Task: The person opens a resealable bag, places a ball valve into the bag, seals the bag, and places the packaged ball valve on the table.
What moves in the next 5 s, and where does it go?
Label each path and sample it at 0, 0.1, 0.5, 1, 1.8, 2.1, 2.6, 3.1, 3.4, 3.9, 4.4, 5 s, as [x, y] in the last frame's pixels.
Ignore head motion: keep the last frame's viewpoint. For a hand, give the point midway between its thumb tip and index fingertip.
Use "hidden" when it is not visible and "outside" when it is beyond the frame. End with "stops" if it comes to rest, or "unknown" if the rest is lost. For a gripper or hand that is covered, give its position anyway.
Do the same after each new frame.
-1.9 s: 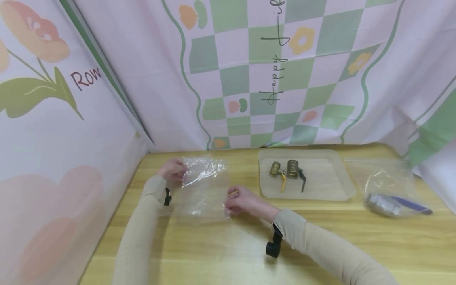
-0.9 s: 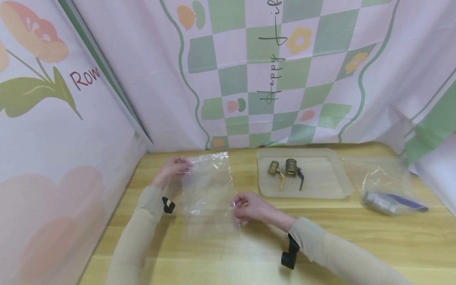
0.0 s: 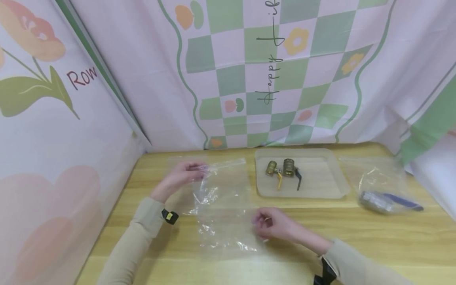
clear resealable plastic bag: [226, 207] [230, 209] [238, 214] [246, 217] [251, 225] [256, 226] [256, 232] [257, 234] [256, 235] [257, 238] stops
left hand: [216, 171] [218, 172] [224, 177] [228, 181] [237, 185] [240, 189] [247, 193] [251, 199] [252, 201] [255, 203] stops
right hand: [265, 230] [268, 232] [275, 231] [280, 212] [286, 207] [290, 207] [289, 201] [286, 199] [284, 201] stops

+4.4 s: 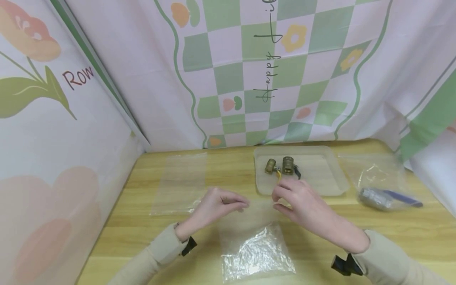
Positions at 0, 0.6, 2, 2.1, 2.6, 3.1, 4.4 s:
right hand: [284, 204] [284, 202] [281, 201] [281, 199] [281, 199] [283, 196] [283, 193]

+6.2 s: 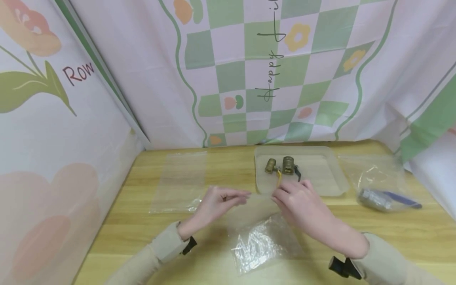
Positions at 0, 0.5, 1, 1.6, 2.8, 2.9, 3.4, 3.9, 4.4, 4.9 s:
clear resealable plastic bag: [261, 230] [261, 231] [260, 232] [261, 238] stops
left hand: [257, 198] [256, 199] [255, 200] [258, 202] [254, 204] [254, 205] [257, 203] [267, 209] [266, 211] [263, 212]
right hand: [282, 199] [289, 200] [287, 206] [287, 209] [288, 211] [288, 213] [286, 213] [282, 215] [280, 217] [285, 215]

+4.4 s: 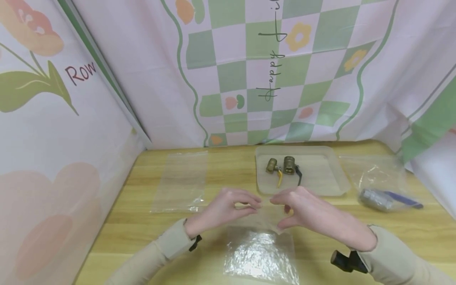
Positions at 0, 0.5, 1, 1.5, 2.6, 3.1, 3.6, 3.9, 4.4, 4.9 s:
clear resealable plastic bag: [260, 241] [261, 240] [263, 241] [265, 239] [264, 235] [264, 229] [264, 231] [263, 229] stops
left hand: [267, 211] [264, 212] [260, 209] [256, 204] [253, 210] [256, 212] [256, 211] [258, 207] [261, 207] [262, 207]
right hand: [281, 216] [286, 214] [287, 215] [289, 214] [292, 213] [289, 213] [288, 216] [290, 214] [293, 209] [295, 201]

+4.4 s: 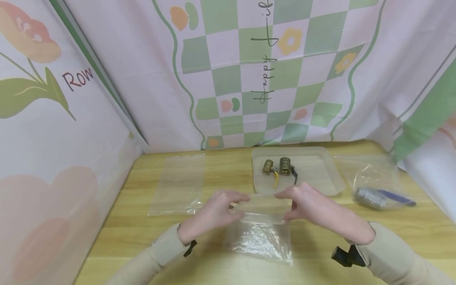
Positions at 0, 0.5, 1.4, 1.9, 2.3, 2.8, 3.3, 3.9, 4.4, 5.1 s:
right hand: [288, 209] [290, 200] [307, 166] [304, 166] [303, 169] [303, 171] [305, 171] [299, 172] [299, 172] [302, 164]

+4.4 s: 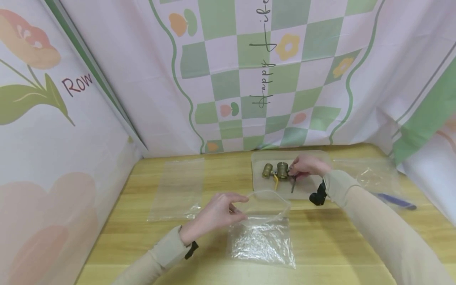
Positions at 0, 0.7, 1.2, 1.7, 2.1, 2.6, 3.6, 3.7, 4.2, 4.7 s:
large brass ball valve with black handle: [285, 172] [288, 165] [287, 157] [277, 157] [274, 158] [267, 166] [266, 186] [266, 187] [267, 192] [268, 198]
right hand: [299, 175] [301, 167] [301, 159] [292, 156] [289, 157] [283, 165] [281, 185] [281, 186] [283, 190] [284, 192]

